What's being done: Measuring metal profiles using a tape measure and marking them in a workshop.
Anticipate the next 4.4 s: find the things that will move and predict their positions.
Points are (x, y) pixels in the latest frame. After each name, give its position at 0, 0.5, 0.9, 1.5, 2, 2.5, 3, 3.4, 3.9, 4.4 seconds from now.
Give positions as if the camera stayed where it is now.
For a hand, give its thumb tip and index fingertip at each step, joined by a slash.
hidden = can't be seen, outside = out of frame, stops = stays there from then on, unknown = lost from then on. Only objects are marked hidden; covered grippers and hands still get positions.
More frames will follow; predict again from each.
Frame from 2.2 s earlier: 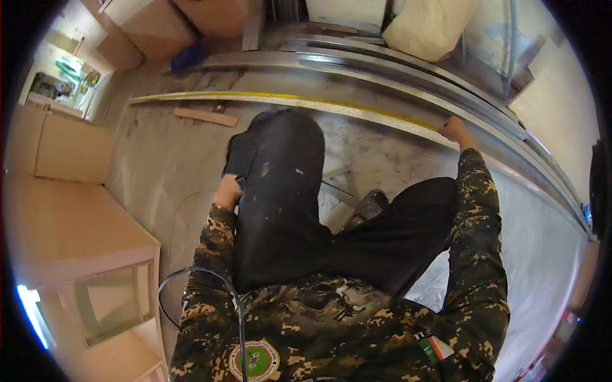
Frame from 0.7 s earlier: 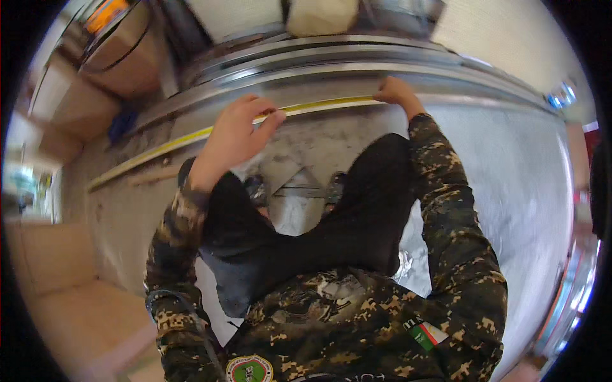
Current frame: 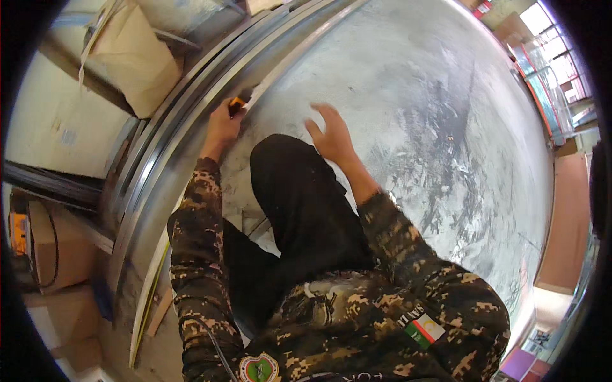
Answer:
orange and black tape measure with yellow blade: (236, 105) (237, 112) (236, 111) (230, 109) (228, 113) (230, 113) (226, 116) (222, 115) (222, 119) (226, 120)
left hand: (245, 110)/(239, 101) (243, 116)/(235, 108) (243, 114)/(235, 105) (240, 112)/(231, 103) (237, 114)/(228, 105) (237, 116)/(227, 107) (236, 119)/(230, 112) (230, 118)/(223, 113) (232, 121)/(225, 116) (235, 124)/(228, 115)
right hand: (300, 126)/(305, 112) (303, 167)/(303, 166) (312, 169)/(313, 162) (319, 170)/(324, 156) (311, 197)/(315, 183) (366, 257)/(361, 254) (360, 259)/(354, 248) (328, 260)/(321, 251) (349, 267)/(341, 256) (366, 265)/(353, 258)

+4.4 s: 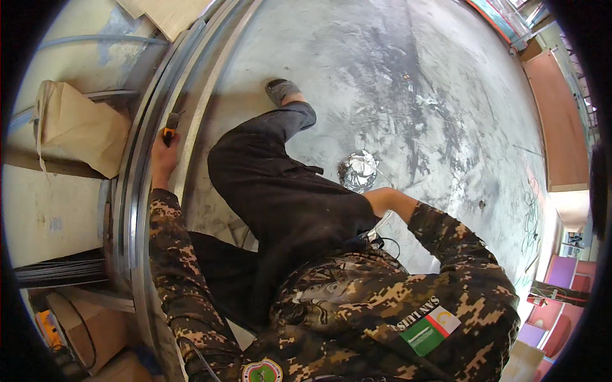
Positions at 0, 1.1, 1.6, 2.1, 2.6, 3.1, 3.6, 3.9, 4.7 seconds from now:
right hand: (358, 220)/(343, 218) (276, 163)/(277, 159) (262, 154)/(257, 150) (286, 159)/(282, 150) (274, 148)/(268, 137) (287, 152)/(280, 142) (313, 147)/(305, 136) (301, 151)/(292, 142) (315, 164)/(305, 161)

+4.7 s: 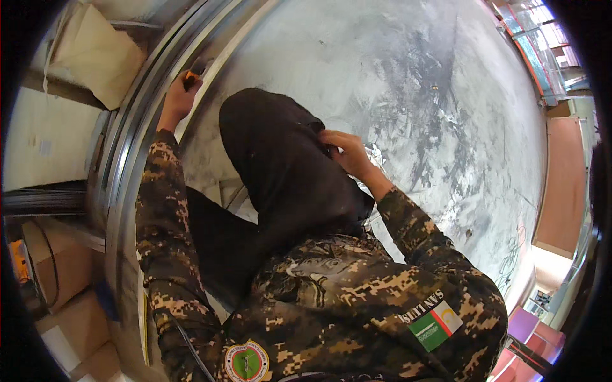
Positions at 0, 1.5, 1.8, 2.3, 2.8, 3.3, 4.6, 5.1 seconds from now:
orange and black tape measure with yellow blade: (191, 78) (200, 78) (222, 87) (229, 87) (226, 93) stops
left hand: (200, 81)/(191, 73) (209, 86)/(201, 70) (204, 91)/(198, 74) (164, 168)/(139, 169) (232, 199)/(195, 206) (181, 193)/(178, 189) (258, 205)/(225, 208) (257, 234)/(246, 241)
right hand: (330, 144)/(322, 138) (252, 72)/(252, 59) (204, 93)/(176, 74) (215, 97)/(220, 92) (215, 105)/(220, 99) stops

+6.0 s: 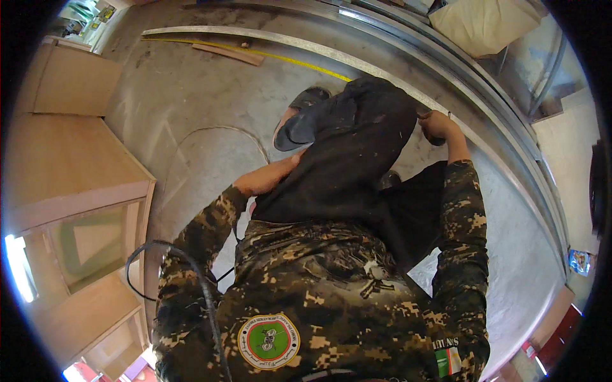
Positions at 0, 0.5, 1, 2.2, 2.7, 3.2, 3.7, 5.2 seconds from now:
orange and black tape measure with yellow blade: (433, 133) (432, 135) (431, 135) (433, 136) (432, 135) (427, 131) (417, 165) (427, 188)
left hand: (301, 160)/(315, 151) (306, 150)/(305, 155) (295, 158)/(295, 159) (299, 157)/(296, 154) (312, 149)/(305, 144) (276, 149)/(283, 151) (220, 252)/(226, 247) (265, 253)/(271, 241)
right hand: (420, 122)/(424, 124) (420, 127)/(425, 128) (422, 131)/(422, 129) (420, 125)/(424, 129) (421, 123)/(425, 129) (416, 119)/(421, 124) (407, 148)/(409, 154) (410, 172)/(417, 182)

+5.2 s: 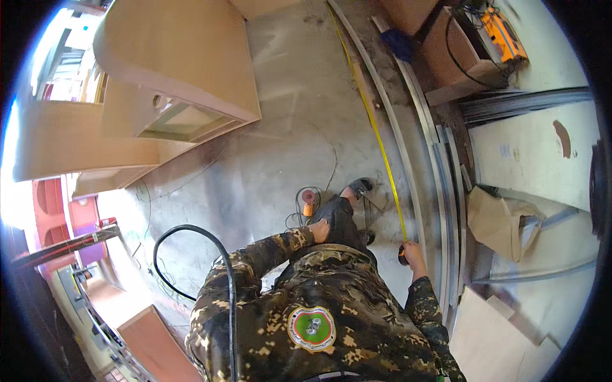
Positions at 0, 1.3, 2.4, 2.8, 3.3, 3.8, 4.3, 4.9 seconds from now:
orange and black tape measure with yellow blade: (404, 254) (399, 257) (389, 238) (386, 232) (390, 228) (394, 231) (391, 223) (391, 213)
left hand: (332, 223)/(336, 219) (320, 234)/(323, 231) (396, 224)/(399, 230) (392, 221)/(393, 226) (399, 221)/(399, 225) (403, 224)/(403, 230) (400, 217)/(401, 221) (401, 210)/(402, 214)
right hand: (404, 243)/(402, 248) (397, 248)/(394, 252) (399, 239)/(399, 232) (375, 304)/(373, 299) (352, 300)/(354, 296) (354, 285)/(354, 281) (352, 277)/(352, 275) (343, 311)/(342, 305)

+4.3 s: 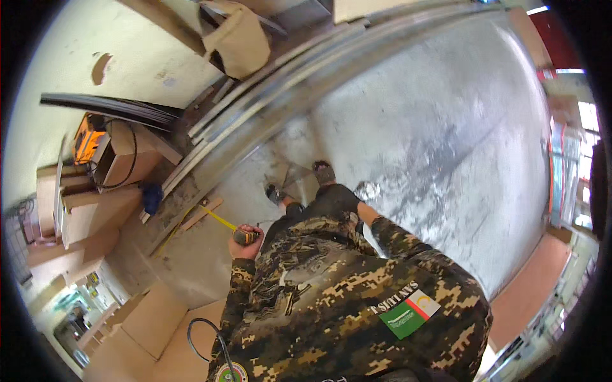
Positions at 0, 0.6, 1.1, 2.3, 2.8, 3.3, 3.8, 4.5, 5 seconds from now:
orange and black tape measure with yellow blade: (246, 236) (237, 243) (231, 247) (234, 246) (236, 249) (236, 254) (239, 254) (263, 235) (291, 224)
left hand: (238, 228)/(240, 228) (232, 231)/(234, 231) (227, 235)/(229, 236) (230, 234)/(232, 234) (234, 236)/(235, 237) (232, 242)/(234, 242) (235, 242)/(237, 242) (254, 230)/(258, 227) (286, 224)/(290, 218)
right hand: (344, 204)/(343, 203) (369, 226)/(365, 226) (326, 207)/(329, 206) (328, 208)/(332, 207) (327, 206)/(330, 206) (321, 203)/(323, 203) (327, 216)/(329, 215) (309, 215)/(312, 211) (286, 230)/(287, 221)

